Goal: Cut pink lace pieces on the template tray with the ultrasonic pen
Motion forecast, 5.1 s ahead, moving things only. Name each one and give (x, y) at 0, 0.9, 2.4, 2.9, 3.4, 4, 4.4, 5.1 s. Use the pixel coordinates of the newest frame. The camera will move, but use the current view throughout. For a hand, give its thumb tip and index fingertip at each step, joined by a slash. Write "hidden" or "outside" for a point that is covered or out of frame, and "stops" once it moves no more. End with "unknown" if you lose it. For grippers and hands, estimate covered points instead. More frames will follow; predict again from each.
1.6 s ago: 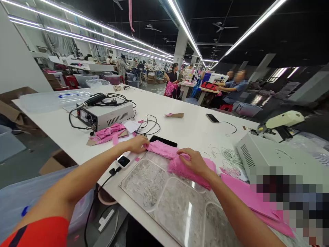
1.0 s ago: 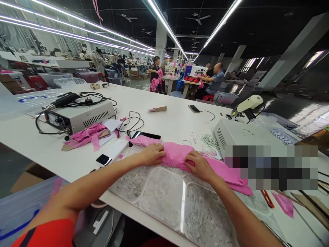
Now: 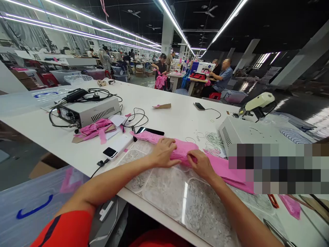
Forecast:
pink lace piece: (183, 152) (168, 179) (165, 187) (168, 182) stops
pink lace piece: hidden hidden hidden hidden (178, 149) (179, 148) (189, 150) (233, 208)
left hand: (179, 159)/(176, 149) (146, 173)/(161, 168) (144, 180)/(144, 182) (156, 161)/(159, 157) (167, 153)/(168, 151) (169, 144)/(170, 148) (191, 150)/(185, 147) (208, 207)/(212, 208)
right hand: (189, 155)/(187, 157) (185, 194)/(182, 200) (180, 187)/(179, 189) (180, 170)/(180, 169) (183, 159)/(183, 156) (183, 158)/(183, 154) (194, 145)/(192, 144) (256, 220)/(255, 227)

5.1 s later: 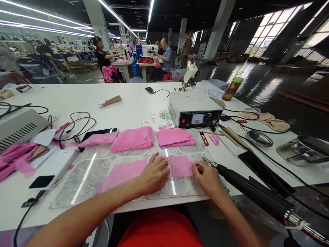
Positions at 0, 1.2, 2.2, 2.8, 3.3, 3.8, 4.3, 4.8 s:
plain pink fabric piece: hidden (178, 137) (174, 136) (175, 169) (175, 170) (175, 166) (145, 164) (137, 174)
plain pink fabric piece: hidden hidden hidden (174, 171) (174, 172) (165, 178) stops
left hand: (164, 176)/(167, 175) (164, 142)/(164, 144) (166, 139)/(163, 142) (162, 175)/(163, 182) (162, 174)/(163, 180) (160, 174)/(160, 179) (147, 149)/(151, 164) (126, 169)/(123, 173)
right hand: (194, 165)/(195, 170) (192, 145)/(191, 147) (185, 141)/(182, 142) (190, 176)/(183, 178) (185, 181)/(181, 174) (195, 166)/(190, 164) (148, 161)/(140, 163) (155, 162)/(154, 163)

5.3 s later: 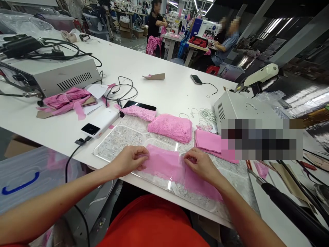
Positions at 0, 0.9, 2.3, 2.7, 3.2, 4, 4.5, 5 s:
plain pink fabric piece: (163, 163) (159, 161) (156, 150) stops
plain pink fabric piece: (200, 184) (200, 184) (217, 178) (216, 179) (217, 181) (210, 176) stops
black ultrasonic pen: (293, 211) (293, 211) (293, 211) (293, 211) (293, 211) (311, 217) outside outside
left hand: (150, 158)/(148, 159) (139, 157)/(141, 155) (203, 187)/(215, 182) (201, 187)/(214, 183) (206, 189)/(219, 184) (221, 203)/(234, 200) (225, 206)/(235, 201) (223, 207)/(234, 201)
right hand: (186, 158)/(184, 161) (182, 172)/(178, 172) (236, 191)/(232, 185) (237, 188)/(236, 192) (248, 196)/(247, 198) (286, 202)/(323, 205) outside outside

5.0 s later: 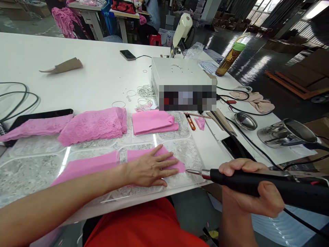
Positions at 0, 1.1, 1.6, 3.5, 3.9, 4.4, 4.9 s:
black ultrasonic pen: (267, 187) (266, 185) (267, 185) (196, 186) (187, 190) (160, 202) (155, 200)
left hand: (167, 186)/(178, 172) (167, 186)/(178, 172) (167, 186)/(178, 172) (118, 185)/(136, 179) (118, 185)/(135, 184) stops
right hand: (264, 183)/(246, 169) (253, 178)/(240, 168) (255, 179)/(241, 167) (210, 181)/(199, 170) (202, 184)/(189, 173) (162, 200)/(150, 183) (154, 199)/(145, 183)

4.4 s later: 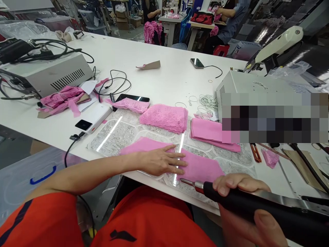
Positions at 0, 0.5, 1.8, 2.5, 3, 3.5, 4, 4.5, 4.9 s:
black ultrasonic pen: (267, 211) (260, 206) (246, 200) (232, 194) (227, 191) (229, 192) (223, 187) (220, 184) (190, 171)
left hand: (171, 170)/(183, 178) (171, 170)/(183, 177) (152, 170)/(163, 168) (148, 168)/(158, 166) (144, 167)/(155, 165) (143, 167)/(154, 164) (143, 168)/(154, 165) (142, 167)/(153, 164) (113, 155)/(129, 153)
right hand: (261, 211)/(243, 187) (248, 204)/(235, 185) (237, 201)/(223, 179) (222, 196)/(212, 177) (218, 195)/(208, 176) (219, 194)/(210, 175) (214, 190)/(206, 172) (209, 183)/(203, 173) (198, 173)/(191, 160)

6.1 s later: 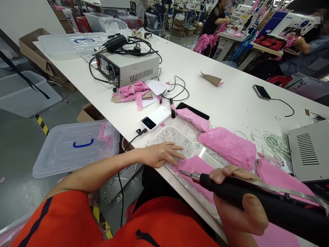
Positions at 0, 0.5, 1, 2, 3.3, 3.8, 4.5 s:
black ultrasonic pen: (257, 201) (243, 193) (240, 191) outside (278, 172) outside outside
left hand: (167, 158)/(176, 170) (166, 159)/(176, 170) (165, 159)/(176, 169) (191, 167)/(198, 167) (188, 169)/(194, 166) (188, 165)/(197, 164) (187, 164)/(198, 164)
right hand: (247, 193)/(236, 175) (230, 185)/(222, 170) (228, 183)/(222, 173) (321, 186)/(313, 177) (256, 158)/(253, 154) (312, 179)/(303, 170) outside/(328, 195)

